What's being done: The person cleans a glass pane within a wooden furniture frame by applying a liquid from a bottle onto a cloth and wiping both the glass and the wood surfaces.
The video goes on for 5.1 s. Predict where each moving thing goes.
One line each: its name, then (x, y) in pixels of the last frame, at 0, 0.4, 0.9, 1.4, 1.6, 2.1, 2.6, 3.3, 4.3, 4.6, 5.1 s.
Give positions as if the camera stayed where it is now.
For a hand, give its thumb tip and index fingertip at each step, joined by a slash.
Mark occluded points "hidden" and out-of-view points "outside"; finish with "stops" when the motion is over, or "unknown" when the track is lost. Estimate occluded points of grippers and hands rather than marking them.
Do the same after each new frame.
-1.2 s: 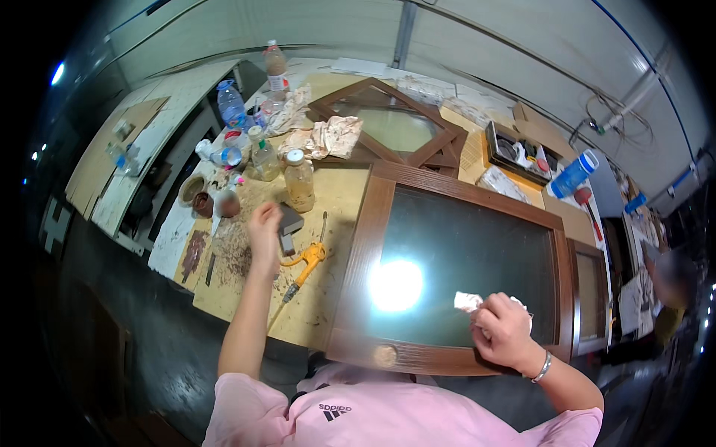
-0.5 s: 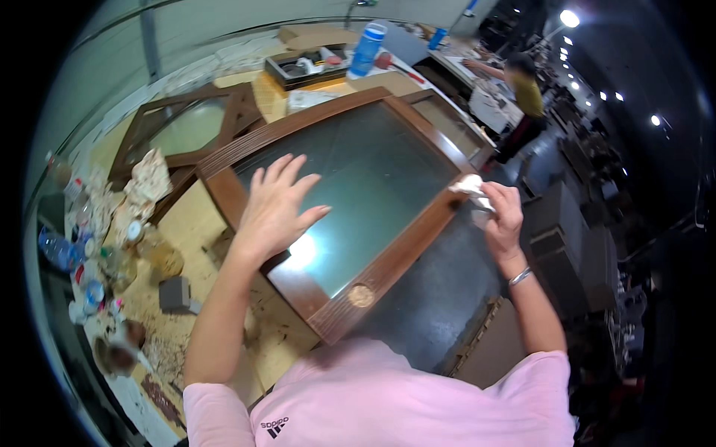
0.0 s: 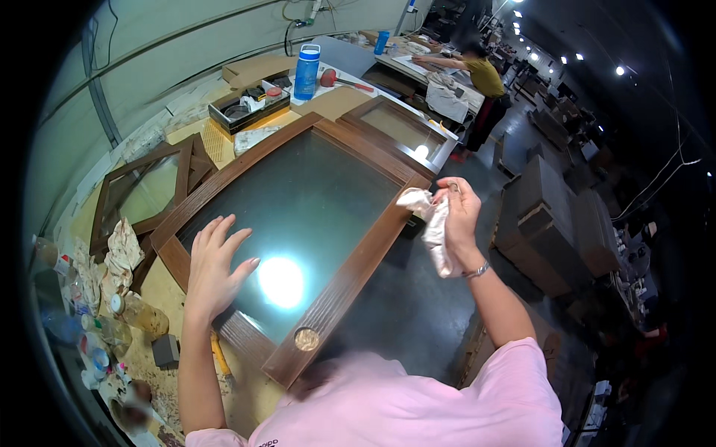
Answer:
stained white cloth: (434, 223) (336, 295) (369, 207) (269, 125) (338, 136) (406, 192) (390, 197) (300, 270) (221, 208) (182, 223) (168, 288)
wood-framed glass cabinet door: (296, 223) (276, 228) (267, 238) (270, 243) (273, 238) (266, 239) (266, 238) (285, 233) (289, 236) (294, 249) (308, 242)
left hand: (248, 267)/(241, 230) (296, 283)/(313, 259) (342, 204)/(338, 194) (277, 139)/(268, 135) (315, 144)/(311, 135) (392, 222)/(399, 212) (367, 237)/(374, 224) (282, 285)/(267, 278) (204, 245)/(197, 234) (165, 252)/(159, 243) (167, 327)/(151, 305)
right hand: (441, 189)/(429, 185) (373, 187)/(372, 162) (402, 186)/(399, 180) (402, 184)/(398, 177) (403, 185)/(398, 177) (406, 184)/(400, 177) (405, 185)/(397, 180) (414, 177)/(404, 175) (372, 274)/(360, 234) (382, 281)/(369, 257) (423, 239)/(415, 221)

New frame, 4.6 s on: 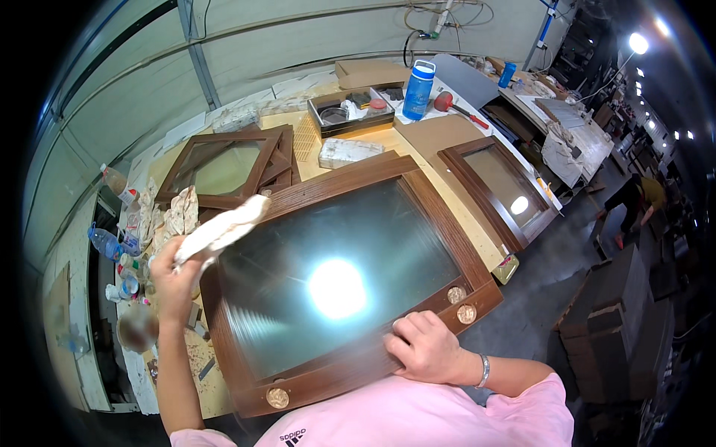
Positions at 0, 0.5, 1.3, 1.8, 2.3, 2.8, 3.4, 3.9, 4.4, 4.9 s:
stained white cloth: (220, 231) (193, 281) (292, 182) (185, 247) (186, 297) (211, 388) (179, 361) (171, 296) (263, 371) (268, 321)
wood-framed glass cabinet door: (341, 279) (340, 292) (368, 288) (327, 303) (244, 185) (284, 247) (322, 267) (316, 271) (336, 258) (335, 254)
left hand: (195, 254)/(194, 242) (179, 312)/(173, 288) (285, 204)/(301, 196) (177, 275)/(180, 248) (179, 275)/(178, 269) (198, 345)/(208, 347) (142, 336)/(152, 343) (187, 312)/(183, 299) (240, 390)/(241, 376) (282, 363)/(277, 336)
right hand: (396, 363)/(391, 339) (441, 363)/(438, 345) (418, 368)/(421, 361) (426, 372)/(425, 356) (401, 110)/(406, 81) (270, 124)/(293, 126) (299, 190)/(306, 178) (305, 193)/(304, 172) (412, 178)/(422, 160) (427, 177)/(438, 185)

